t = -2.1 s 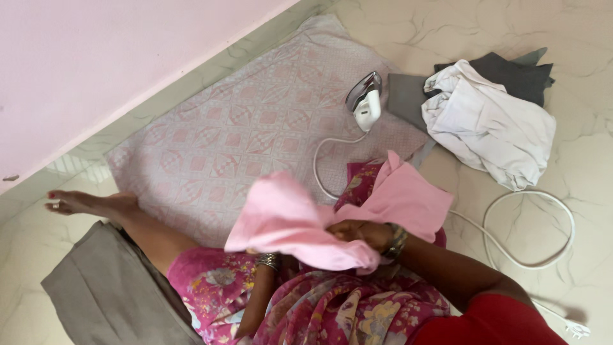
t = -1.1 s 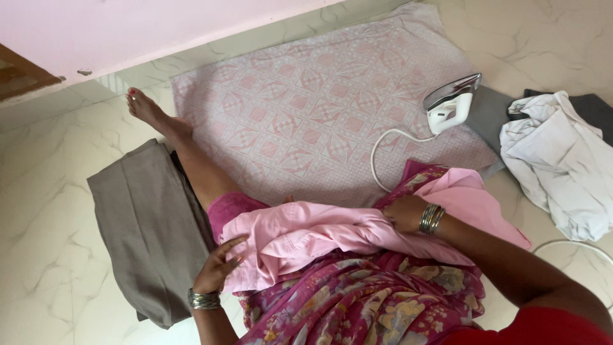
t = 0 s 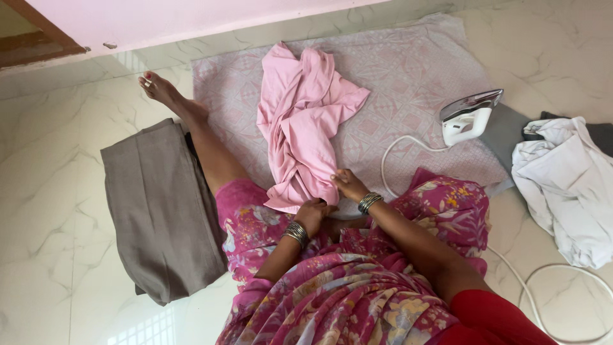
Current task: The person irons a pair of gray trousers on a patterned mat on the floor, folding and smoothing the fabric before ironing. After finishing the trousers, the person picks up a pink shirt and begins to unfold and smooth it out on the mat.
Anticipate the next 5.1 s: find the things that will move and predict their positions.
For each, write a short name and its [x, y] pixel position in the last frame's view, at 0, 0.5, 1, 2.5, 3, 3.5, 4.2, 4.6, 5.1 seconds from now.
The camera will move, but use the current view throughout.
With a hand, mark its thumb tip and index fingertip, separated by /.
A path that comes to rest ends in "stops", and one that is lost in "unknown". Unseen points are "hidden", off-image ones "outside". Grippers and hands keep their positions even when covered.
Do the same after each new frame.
pink shirt: [304, 125] [302, 123] [320, 127] [193, 56] [288, 111] [290, 109] [295, 106] [305, 122] [293, 80]
left hand: [326, 214]/[336, 208] [328, 216]/[336, 208] [302, 195]/[306, 183] [142, 141]/[132, 124] [331, 206]/[336, 184] [266, 173]/[266, 158] [258, 158]/[259, 154] [228, 151]/[227, 144] [181, 67]/[181, 56]
right hand: [330, 177]/[338, 170] [333, 200]/[329, 191] [390, 161]/[385, 147] unknown

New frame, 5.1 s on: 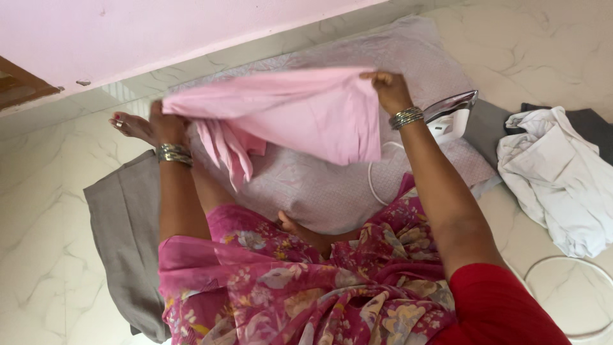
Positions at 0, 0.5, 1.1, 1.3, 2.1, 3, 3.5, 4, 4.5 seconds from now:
pink shirt: [278, 110] [259, 109] [261, 145] [260, 144] [271, 186] [247, 178] [232, 166] [227, 179] [238, 186]
left hand: [167, 108]/[166, 97] [167, 168]/[172, 155] [308, 227]/[311, 191] [328, 217]/[325, 191] [261, 232]/[267, 218] [305, 226]/[298, 197] [228, 188]/[230, 174] [286, 215]/[293, 204] [204, 175]/[211, 174]
right hand: [374, 81]/[364, 76] [391, 135]/[382, 138] [335, 210]/[326, 210] [334, 202]/[328, 201] [321, 184]/[312, 185] [327, 222]/[324, 218] [326, 207]/[324, 203] [287, 212]/[275, 191] [353, 162]/[349, 160]

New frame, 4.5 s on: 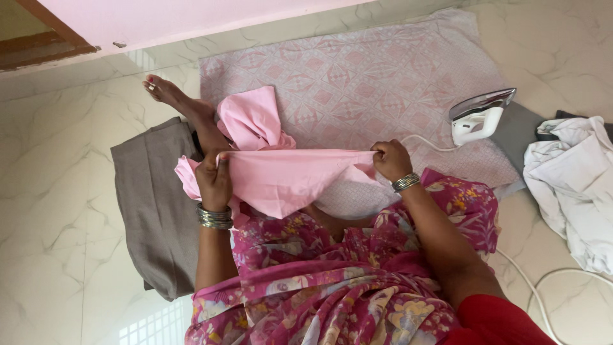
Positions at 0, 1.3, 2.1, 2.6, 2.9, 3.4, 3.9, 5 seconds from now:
pink shirt: [259, 168] [257, 159] [249, 108] [250, 138] [247, 142] [244, 130] [240, 131] [246, 140]
left hand: [226, 153]/[232, 152] [287, 190]/[292, 170] [212, 137]/[224, 112] [265, 160]/[269, 148] [288, 165]/[286, 140] [286, 150]/[286, 132] [299, 160]/[293, 132] [313, 177]/[304, 146]
right hand: [377, 154]/[373, 151] [375, 161]/[371, 142] [393, 84]/[380, 74] [379, 136]/[373, 129] [367, 130]/[362, 119] [364, 121]/[346, 94] [355, 114]/[340, 87] [371, 140]/[379, 107]

